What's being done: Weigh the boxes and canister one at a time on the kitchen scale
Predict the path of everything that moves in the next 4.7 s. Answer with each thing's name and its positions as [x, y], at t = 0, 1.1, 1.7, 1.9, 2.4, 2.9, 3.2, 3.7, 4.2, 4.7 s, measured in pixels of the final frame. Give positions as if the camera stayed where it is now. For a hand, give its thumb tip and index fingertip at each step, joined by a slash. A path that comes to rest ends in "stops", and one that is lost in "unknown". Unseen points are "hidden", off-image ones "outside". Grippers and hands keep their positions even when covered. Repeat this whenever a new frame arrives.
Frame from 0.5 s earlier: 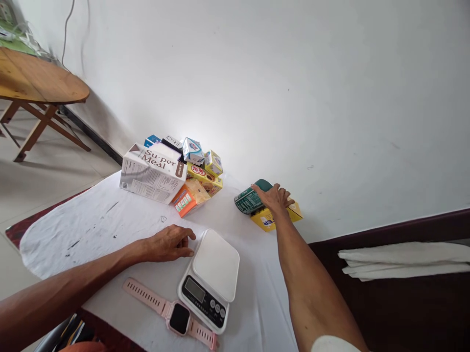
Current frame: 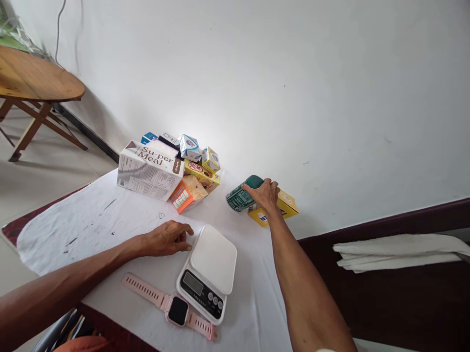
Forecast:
green canister: [244, 194] [235, 260] [246, 257] [246, 258] [163, 204] stops
yellow WATER box: [278, 207] [278, 207] [278, 207] [278, 207] [278, 207] [278, 207] [278, 207] [284, 206] [287, 208] [243, 245]
left hand: [189, 248]/[192, 239] [202, 254]/[200, 220] [245, 290]/[226, 213] [247, 280]/[234, 222] [172, 215]/[152, 184] [180, 218]/[148, 176] [288, 236]/[307, 199] [289, 218]/[299, 190] [286, 214]/[294, 188] [251, 266]/[263, 220]
right hand: [242, 186]/[261, 182] [249, 261]/[268, 221] [251, 245]/[239, 245] [256, 246]/[239, 245] [260, 248]/[241, 246] [262, 250]/[245, 251] [260, 247]/[248, 255] [257, 244]/[247, 251] [259, 243]/[248, 249] [262, 248]/[248, 246]

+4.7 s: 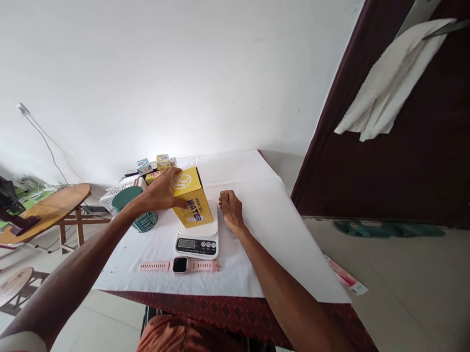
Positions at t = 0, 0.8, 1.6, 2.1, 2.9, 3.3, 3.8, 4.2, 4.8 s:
yellow WATER box: [191, 198] hidden [89, 233] [101, 227] stops
pink smartwatch: [180, 265] [180, 265] [180, 265] [180, 265] [178, 271] [147, 262] [136, 259] [129, 252] [115, 255]
right hand: [222, 191]/[220, 197] [216, 192]/[217, 199] [213, 197]/[215, 200] [215, 197]/[215, 200] [212, 194]/[214, 197] [153, 252]/[154, 240] [132, 269]/[138, 272] [124, 264]/[127, 261] [145, 216]/[155, 207]

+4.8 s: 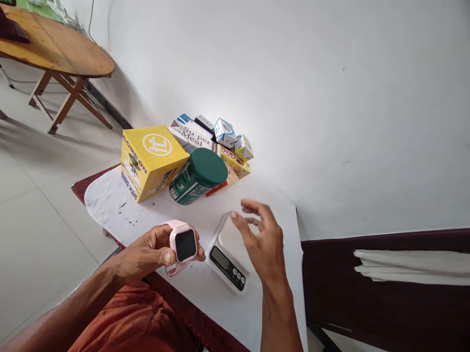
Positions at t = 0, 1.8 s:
pink smartwatch: [184, 244] outside
small orange box: [224, 180] [263, 238]
left hand: [176, 260]/[196, 246] outside/[238, 340]
right hand: [230, 213]/[237, 204] [293, 267]/[298, 249]

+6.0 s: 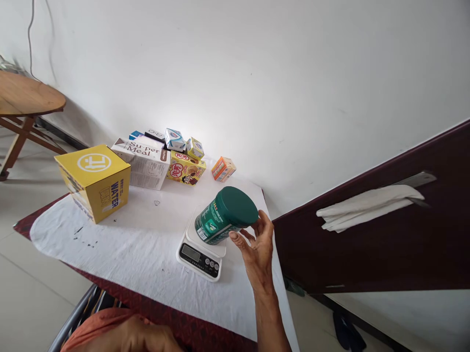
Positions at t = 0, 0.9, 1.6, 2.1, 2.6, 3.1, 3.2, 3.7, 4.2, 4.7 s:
green canister: [225, 216] [253, 190] [246, 173] stops
yellow WATER box: [96, 182] [96, 182] [96, 182] [96, 182] [121, 180] [148, 178] [174, 180] [245, 214] [238, 216] [235, 215]
pink smartwatch: hidden hidden hidden hidden [93, 282] [114, 303] [120, 307] [157, 291] [174, 306] [183, 317]
right hand: [229, 231]/[256, 209] [242, 186]/[263, 189] [236, 171]/[253, 174] [219, 173]/[231, 167] unknown

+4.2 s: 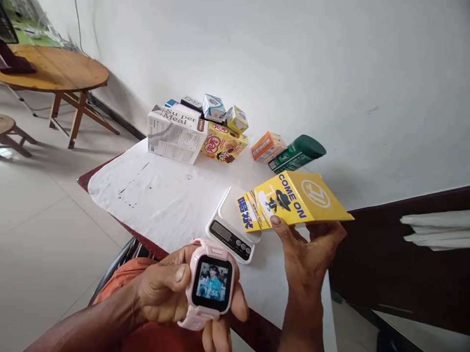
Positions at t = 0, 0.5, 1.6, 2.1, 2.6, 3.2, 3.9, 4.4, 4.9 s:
yellow WATER box: [291, 201] [284, 198] [344, 168] [332, 164] [328, 165] stops
pink smartwatch: [212, 284] [222, 298] [217, 173] [220, 170] [226, 165] [195, 204] [190, 210] [181, 201] [180, 206]
white Super Meal box: [177, 135] [177, 135] [177, 135] [177, 135] [177, 135] [177, 135] [173, 138] [171, 142] [251, 165]
left hand: [184, 267]/[230, 286] [174, 289]/[239, 281] [216, 166]/[223, 176] [219, 164]/[224, 178] [221, 157]/[239, 166] [193, 196]/[215, 200] [189, 204]/[201, 212] [183, 196]/[187, 202] [182, 220]/[188, 197]
right hand: [269, 218]/[316, 211] [263, 220]/[311, 211] [315, 182]/[352, 192] [309, 172]/[339, 182] [301, 175]/[327, 182] [199, 139]/[216, 117] [179, 140]/[188, 116] [174, 148]/[189, 134] [257, 177]/[294, 161]

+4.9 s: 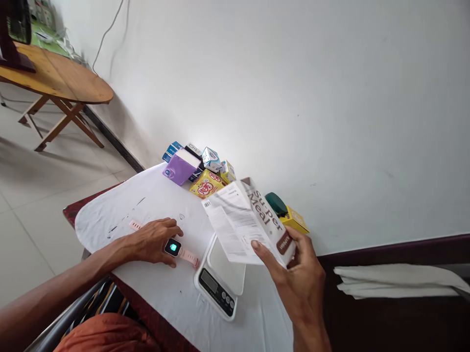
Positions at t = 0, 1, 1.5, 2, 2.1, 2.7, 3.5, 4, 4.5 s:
white Super Meal box: [248, 225] [257, 257] [265, 225] [259, 221] stops
white and blue soap box: [211, 159] [211, 159] [211, 159] [211, 159] [211, 159] [210, 159] [236, 244] [229, 263] [247, 255]
left hand: [173, 266]/[181, 239] [173, 257]/[178, 243] [173, 257]/[178, 242] [172, 258]/[179, 242] [171, 259]/[179, 243] [171, 267]/[174, 249] [172, 261]/[177, 247] [179, 259]/[179, 244] [178, 256]/[181, 243]
right hand: [255, 240]/[279, 229] [266, 281]/[279, 269] [272, 239]/[284, 234] [270, 228]/[290, 227] [269, 221]/[295, 220] [202, 158]/[212, 160] [233, 247]/[249, 234] [239, 275]/[257, 258] [254, 264]/[264, 251]

